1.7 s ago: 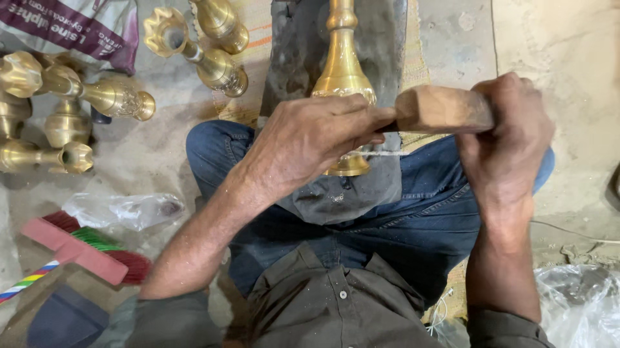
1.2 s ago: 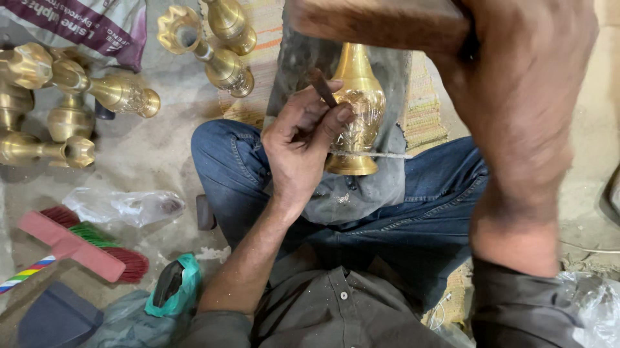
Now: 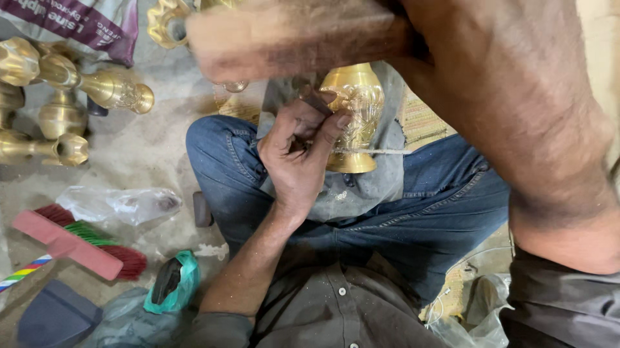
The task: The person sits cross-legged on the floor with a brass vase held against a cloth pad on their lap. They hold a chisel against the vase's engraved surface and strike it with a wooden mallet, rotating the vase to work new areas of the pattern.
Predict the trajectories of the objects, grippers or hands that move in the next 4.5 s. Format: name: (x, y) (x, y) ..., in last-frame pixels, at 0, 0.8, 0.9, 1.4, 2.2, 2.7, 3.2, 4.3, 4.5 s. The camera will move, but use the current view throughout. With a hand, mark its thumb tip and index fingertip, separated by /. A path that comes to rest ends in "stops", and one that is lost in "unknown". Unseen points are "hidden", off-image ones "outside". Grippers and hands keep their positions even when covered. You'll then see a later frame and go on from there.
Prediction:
wooden mallet: (315, 39) (386, 24) (384, 26) (427, 13) (386, 23) (358, 61) (346, 82) (488, 118) (495, 141)
dark metal chisel: (320, 106) (345, 80) (345, 79) (344, 82) (344, 82) (335, 107) hidden (416, 112) (416, 126)
left hand: (341, 116)/(325, 117) (357, 100)/(346, 77) (357, 100)/(346, 75) (357, 105)/(345, 72) (358, 105)/(344, 72) (351, 112)/(332, 113) (342, 123)/(327, 123) (402, 136)/(414, 107) (397, 140)/(417, 117)
right hand: (434, 44)/(409, 22) (459, 32)/(458, 21) (459, 31)/(460, 21) (450, 33)/(460, 34) (439, 35)/(465, 42) (446, 59)/(464, 61) (454, 79)/(465, 75) (481, 100)/(495, 105) (472, 109)/(493, 115)

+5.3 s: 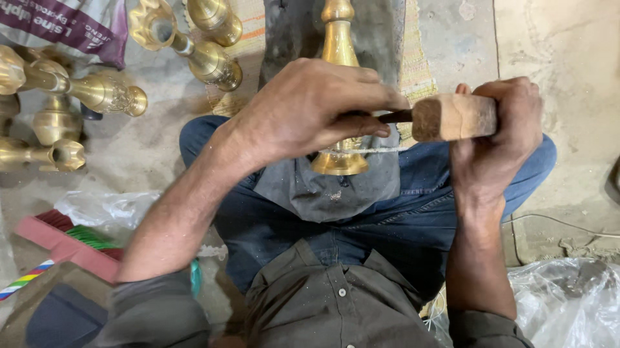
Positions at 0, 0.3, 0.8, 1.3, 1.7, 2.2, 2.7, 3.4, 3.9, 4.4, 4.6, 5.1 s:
wooden mallet: (459, 117) (372, 55) (405, 56) (456, 17) (447, 37) (489, 31) (478, 49) (473, 64) (483, 104) (453, 153) (457, 170) (480, 121)
dark metal chisel: (392, 117) (277, 13) (339, 37) (376, 69) (378, 68) (381, 71) (384, 77) (387, 86) (400, 104) (409, 139) (405, 153) (375, 95)
engraved brass vase: (339, 53) (336, 84) (347, 96) (345, 58) stops
left hand: (380, 129)/(396, 104) (287, 16)/outside (356, 67)/(346, 31) (377, 99)/(371, 67) (381, 97)/(377, 61) (381, 101)/(379, 67) (381, 109)/(381, 71) (382, 116)/(385, 79) (389, 132)/(404, 93) (383, 146)/(410, 126) (369, 147)/(408, 138) (365, 124)/(378, 84)
right hand: (455, 92)/(479, 94) (348, 127)/(396, 58) (375, 124)/(403, 81) (475, 50)/(506, 15) (471, 60)/(503, 35) (476, 61)/(490, 55) (464, 69)/(484, 51) (473, 83)/(485, 81) (461, 92)/(474, 101) (459, 103)/(473, 112) (464, 114)/(484, 121) (471, 90)/(492, 84)

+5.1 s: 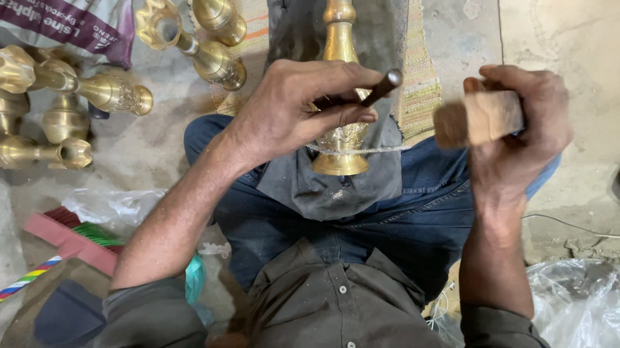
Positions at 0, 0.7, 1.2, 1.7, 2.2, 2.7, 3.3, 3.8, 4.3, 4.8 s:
wooden mallet: (482, 119) (496, 81) (418, 35) (343, 41) (348, 62) (380, 54) (386, 45) (418, 30) (365, 68) (376, 87)
dark metal chisel: (376, 93) (384, 103) (333, 94) (315, 105) (330, 103) (345, 102) (299, 30) (316, 96) hidden hidden
engraved brass vase: (340, 54) (340, 54) (340, 54) (340, 54) (340, 54) (340, 54) (337, 81) (341, 65) stops
left hand: (366, 122)/(379, 81) (374, 130)/(383, 98) (346, 112)/(338, 83) (334, 115)/(318, 114) (334, 120)/(317, 116) (351, 115)/(347, 97) (312, 40)/(304, 17) (337, 101)/(320, 79) (342, 118)/(326, 103) (336, 124)/(320, 116)
right hand: (473, 88)/(494, 82) (479, 96)/(500, 83) (454, 51)/(480, 38) (434, 42)/(439, 22) (436, 34)/(420, 11) (457, 48)/(455, 12) (350, 94)/(366, 34) (392, 64)/(423, 20) (447, 64)/(443, 24) (454, 58)/(442, 39)

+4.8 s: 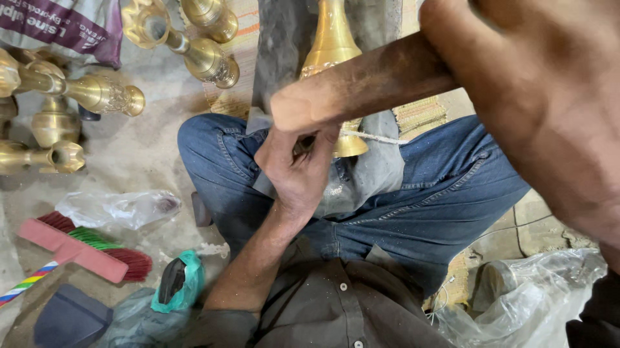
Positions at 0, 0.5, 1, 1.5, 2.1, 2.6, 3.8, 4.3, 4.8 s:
wooden mallet: (373, 82) (359, 113) (354, 110) (357, 115) (352, 121) (363, 116) (388, 80) (369, 49) (398, 39)
dark metal chisel: hidden hidden hidden hidden hidden hidden hidden (274, 93) (337, 103)
engraved brass vase: (332, 53) (332, 53) (332, 53) (332, 53) (332, 53) (332, 53) (332, 53) (327, 70) (321, 62)
left hand: (333, 121)/(316, 113) (327, 129)/(320, 124) (327, 129)/(313, 121) (328, 134)/(315, 132) (332, 136)/(312, 131) (322, 132)/(307, 120) (334, 120)/(328, 100) (293, 96)/(270, 67) (340, 118)/(332, 101)
right hand: (452, 51)/(440, 32) (449, 78)/(448, 49) (456, 70)/(453, 51) (440, 86)/(446, 53) (453, 100)/(451, 65) (457, 100)/(460, 66) (484, 82)/(476, 57) (337, 100)/(360, 5) (392, 82)/(423, 17)

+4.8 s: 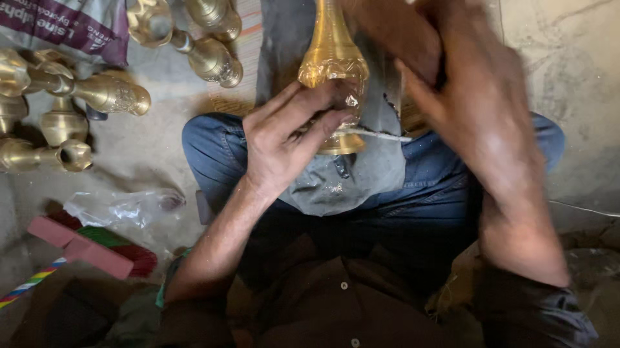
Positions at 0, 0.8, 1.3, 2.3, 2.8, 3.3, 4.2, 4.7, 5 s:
wooden mallet: (402, 34) (416, 66) (424, 66) (517, 92) (458, 101) (464, 110) (547, 113) outside (391, 14)
dark metal chisel: (341, 99) hidden hidden (390, 105) (366, 98) (378, 113) (370, 114) (259, 50) (274, 90)
engraved brass vase: (333, 60) (333, 60) (333, 60) (333, 60) (333, 60) (333, 60) (333, 60) (333, 60) (330, 30)
left hand: (344, 114)/(335, 96) (342, 115)/(334, 101) (349, 109)/(341, 90) (360, 129)/(375, 96) (352, 119)/(358, 91) (355, 130)/(367, 100) (348, 126)/(358, 105) (283, 71)/(282, 55) (282, 97)/(283, 80)
right hand: (396, 77)/(427, 11) (478, 82)/(480, 46) (475, 89)/(481, 57) (472, 96)/(493, 93) (484, 81)/(512, 78) (473, 90)/(507, 91) (475, 76)/(508, 68) (427, 12)/outside (368, 45)/(363, 29)

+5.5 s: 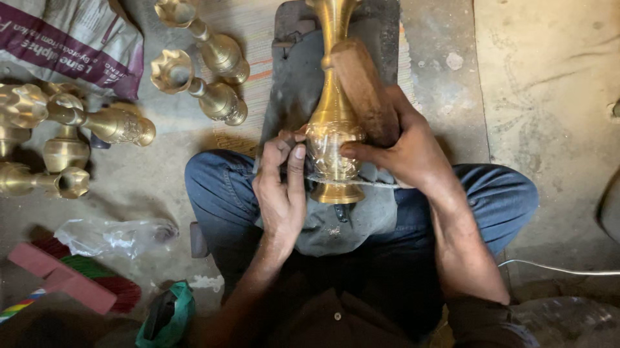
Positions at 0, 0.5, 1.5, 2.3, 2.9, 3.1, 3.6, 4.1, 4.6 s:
wooden mallet: (372, 102) (372, 96) (370, 102) (379, 104) (399, 90) (387, 98) (395, 94) (402, 91) (410, 77)
dark metal chisel: (289, 140) (293, 140) (292, 145) (293, 156) (293, 144) (293, 142) (295, 152) (344, 120) (344, 118)
engraved brass vase: (334, 114) (335, 113) (333, 114) (336, 117) (336, 116) (334, 116) (332, 115) (342, 128) (342, 128)
left hand: (295, 149)/(294, 140) (297, 148)/(295, 141) (295, 154)/(294, 145) (299, 157)/(296, 143) (294, 152)/(292, 151) (294, 153)/(292, 144) (308, 155)/(301, 141) (353, 142)/(342, 120) (350, 142)/(338, 116)
right hand: (343, 154)/(363, 96) (347, 145)/(368, 87) (349, 155)/(364, 88) (355, 156)/(367, 92) (369, 139)/(387, 93) (359, 150)/(371, 93) (373, 133)/(391, 97) (439, 106)/(441, 79) (457, 102)/(465, 79)

